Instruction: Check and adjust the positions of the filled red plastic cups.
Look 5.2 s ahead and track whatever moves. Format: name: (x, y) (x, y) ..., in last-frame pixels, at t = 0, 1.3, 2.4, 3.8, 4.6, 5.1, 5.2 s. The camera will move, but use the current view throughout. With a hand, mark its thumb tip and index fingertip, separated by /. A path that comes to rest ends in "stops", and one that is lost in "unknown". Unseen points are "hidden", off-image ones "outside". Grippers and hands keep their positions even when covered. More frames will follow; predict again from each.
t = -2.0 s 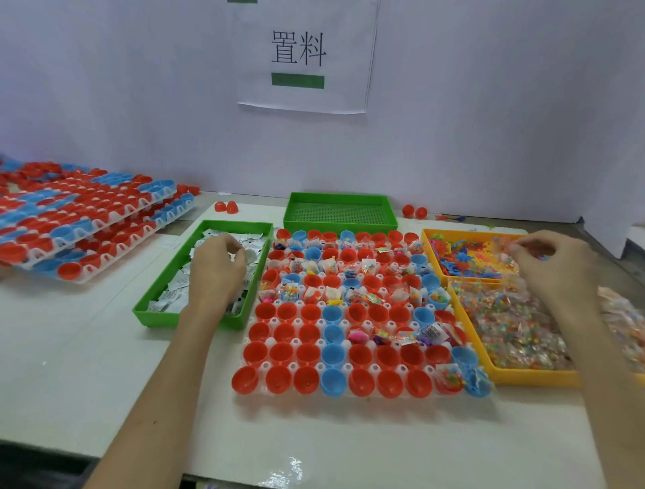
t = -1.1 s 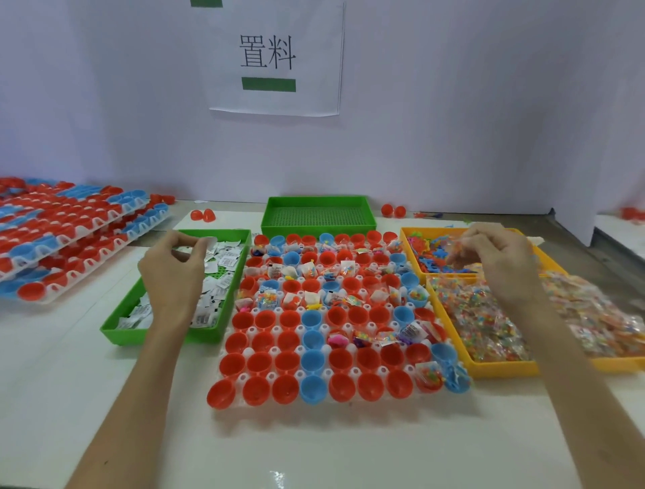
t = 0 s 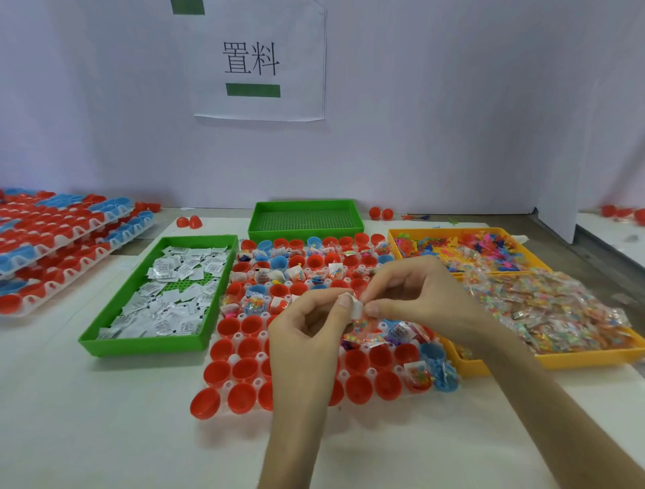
white paper label: (354, 307) (340, 310) (353, 308) (296, 312) hidden hidden hidden
clear packet of colorful candy: (363, 319) (339, 300) (350, 298) (305, 312) (305, 338) (307, 343) (307, 343)
left hand: (347, 297)/(354, 291) (341, 301)/(339, 299) (352, 303)/(348, 292) (301, 322)/(300, 306) (308, 333)/(312, 329) (312, 332)/(310, 338) (315, 330)/(310, 331)
right hand: (361, 306)/(359, 301) (427, 256)/(430, 262) (373, 283)/(366, 265) (328, 305)/(314, 286) (399, 268)/(389, 266) (406, 265)/(397, 261) (408, 264)/(400, 260)

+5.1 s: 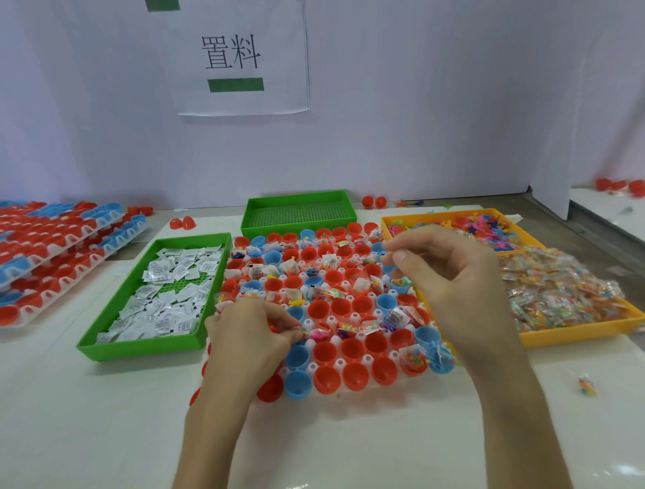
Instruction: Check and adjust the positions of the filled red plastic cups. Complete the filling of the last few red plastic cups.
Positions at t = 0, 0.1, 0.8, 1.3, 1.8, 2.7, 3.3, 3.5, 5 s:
white paper label: hidden hidden hidden hidden hidden (193, 291) (226, 235) (288, 229) (324, 283)
clear packet of colorful candy: hidden hidden hidden hidden (467, 257) (458, 246) (413, 244) (393, 244) (331, 282)
left hand: (307, 322)/(304, 328) (309, 320)/(304, 322) (309, 333)/(293, 328) (261, 283)/(256, 274) (197, 311)/(201, 306) (195, 296)/(190, 301) (223, 239)/(209, 253) (282, 238)/(268, 249) (328, 290)/(321, 265)
right hand: (392, 249)/(383, 245) (394, 248)/(385, 245) (526, 230)/(520, 220) (463, 285)/(460, 273) (473, 266)/(475, 258) (464, 241)/(467, 235) (424, 248)/(427, 229) (407, 249)/(403, 230) (449, 241)/(443, 239)

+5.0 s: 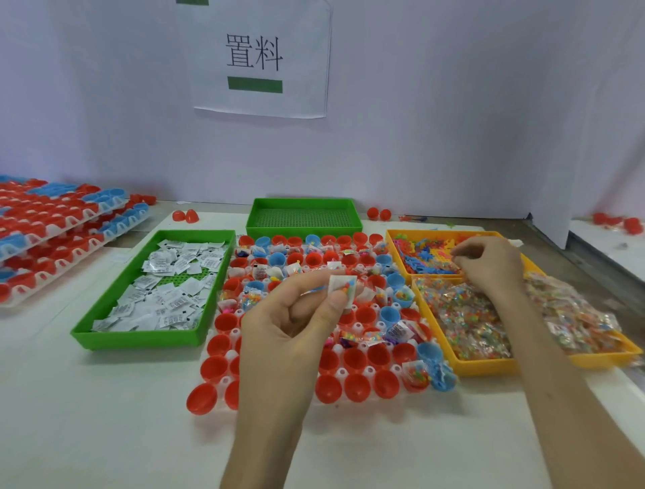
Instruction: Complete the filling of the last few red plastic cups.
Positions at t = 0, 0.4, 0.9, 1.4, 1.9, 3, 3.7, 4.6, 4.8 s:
white paper label: (342, 289) (339, 291) (336, 292) (336, 293) (357, 294) (337, 284) (321, 278) (282, 311) (268, 321)
clear packet of colorful candy: (349, 289) (346, 289) (345, 291) (344, 293) (360, 300) (347, 292) (327, 280) (291, 312) hidden
small blue plastic toy: hidden hidden hidden (447, 240) (356, 272) (358, 285) (319, 255) hidden hidden
left hand: (346, 297)/(340, 271) (344, 296)/(339, 276) (340, 298)/(345, 283) (340, 297)/(338, 280) (362, 303)/(362, 290) (350, 297)/(349, 281) (338, 289)/(320, 275) (287, 320)/(289, 309) (270, 325)/(269, 317)
right hand: (453, 258)/(447, 256) (442, 252)/(432, 234) (433, 254)/(425, 255) (453, 233)/(444, 228) (358, 268)/(360, 242) (396, 276)/(384, 265) (339, 291)/(333, 262) (309, 308)/(297, 275) (340, 281)/(328, 261)

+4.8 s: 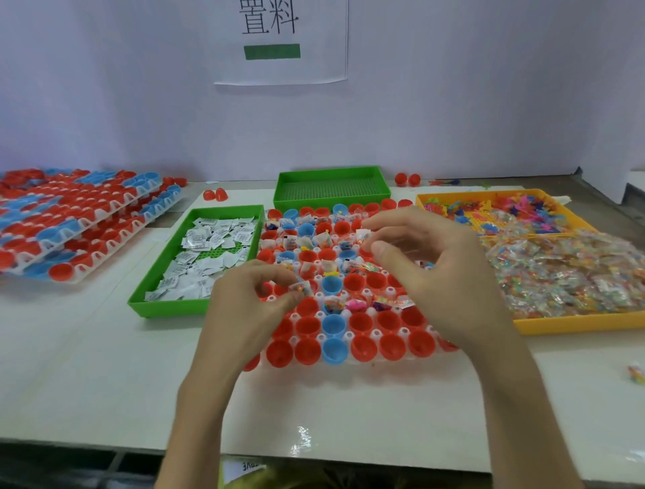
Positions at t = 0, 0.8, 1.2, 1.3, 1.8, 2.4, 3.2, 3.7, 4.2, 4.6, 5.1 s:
white paper label: (301, 288) (308, 306) hidden hidden hidden (300, 304) stops
white paper label: hidden hidden hidden hidden hidden hidden (192, 254) (218, 216) (379, 219) (379, 244) (377, 242)
small light blue plastic toy: hidden hidden hidden hidden hidden hidden hidden (467, 181) (399, 235) (395, 234) (382, 246)
left hand: (304, 291)/(303, 283) (309, 307)/(306, 306) (304, 309)/(301, 304) (302, 306)/(300, 300) (290, 300)/(290, 295) (257, 262)/(253, 252) (205, 245)/(201, 243) (222, 223)/(218, 209) (384, 219)/(390, 220) (373, 236)/(386, 228) (398, 250)/(400, 236)
right hand: (371, 244)/(359, 224) (375, 246)/(361, 244) (308, 300)/(290, 296) (315, 298)/(295, 298) (313, 289)/(297, 292) (301, 288)/(278, 281) (442, 220)/(441, 224) (477, 160)/(466, 160) (397, 216)/(397, 203) (390, 212)/(391, 201) (381, 226)/(383, 216)

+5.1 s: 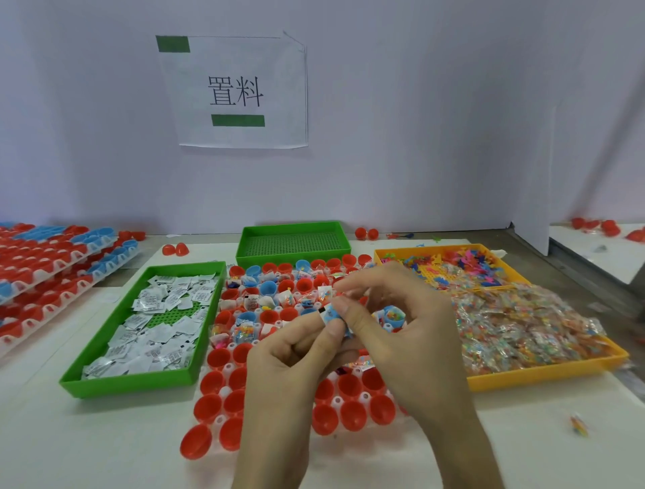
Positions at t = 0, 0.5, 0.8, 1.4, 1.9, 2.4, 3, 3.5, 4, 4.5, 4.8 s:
white paper label: (331, 315) (330, 316) (342, 325) (352, 327) (354, 326) (313, 331) (248, 343) hidden hidden hidden (237, 381)
small light blue plastic toy: (336, 319) (333, 314) (346, 324) (357, 326) (357, 326) (316, 326) (249, 342) (234, 361) (233, 382) (237, 379) (239, 386)
clear packet of colorful candy: hidden hidden hidden (443, 298) (360, 315) (321, 336) hidden hidden hidden hidden hidden
left hand: (350, 325)/(353, 306) (336, 328)/(325, 299) (347, 341)/(340, 319) (361, 345)/(358, 332) (365, 344)/(361, 311) (318, 338)/(311, 322) (258, 355)/(249, 344) (208, 379)/(223, 344) (209, 390)/(226, 357) (204, 386)/(227, 362) (174, 364)/(198, 350)
right hand: (334, 298)/(335, 290) (416, 329)/(410, 318) (406, 327)/(411, 308) (450, 297)/(447, 289) (362, 306)/(348, 295) (325, 322)/(315, 309) (260, 341)/(250, 325) (235, 345)/(229, 346) (229, 359)/(225, 359) (238, 358)/(230, 355) (264, 319)/(258, 305)

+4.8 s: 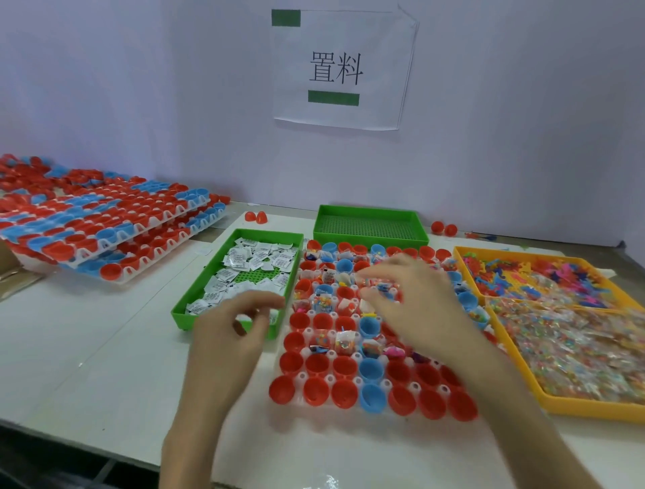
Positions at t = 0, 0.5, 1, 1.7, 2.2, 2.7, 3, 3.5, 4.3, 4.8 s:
white paper label: hidden (249, 291) (249, 273) (255, 257) (297, 267) (351, 279) (331, 281) (338, 284) (451, 321) (282, 254)
slim blue plastic toy: hidden hidden hidden (504, 250) (479, 314) (445, 402) (445, 402) (438, 400) (486, 326) (293, 257)
left hand: (267, 315)/(291, 306) (263, 296)/(264, 296) (254, 275)/(253, 268) (250, 262)/(253, 249) unknown
right hand: (352, 290)/(344, 277) (502, 286)/(499, 292) (499, 279)/(495, 282) (501, 236)/(504, 229) (411, 267)/(405, 262) (491, 279)/(488, 278) (450, 388)/(452, 380) (435, 397)/(433, 396) (464, 334)/(461, 319) (548, 353)/(547, 340)

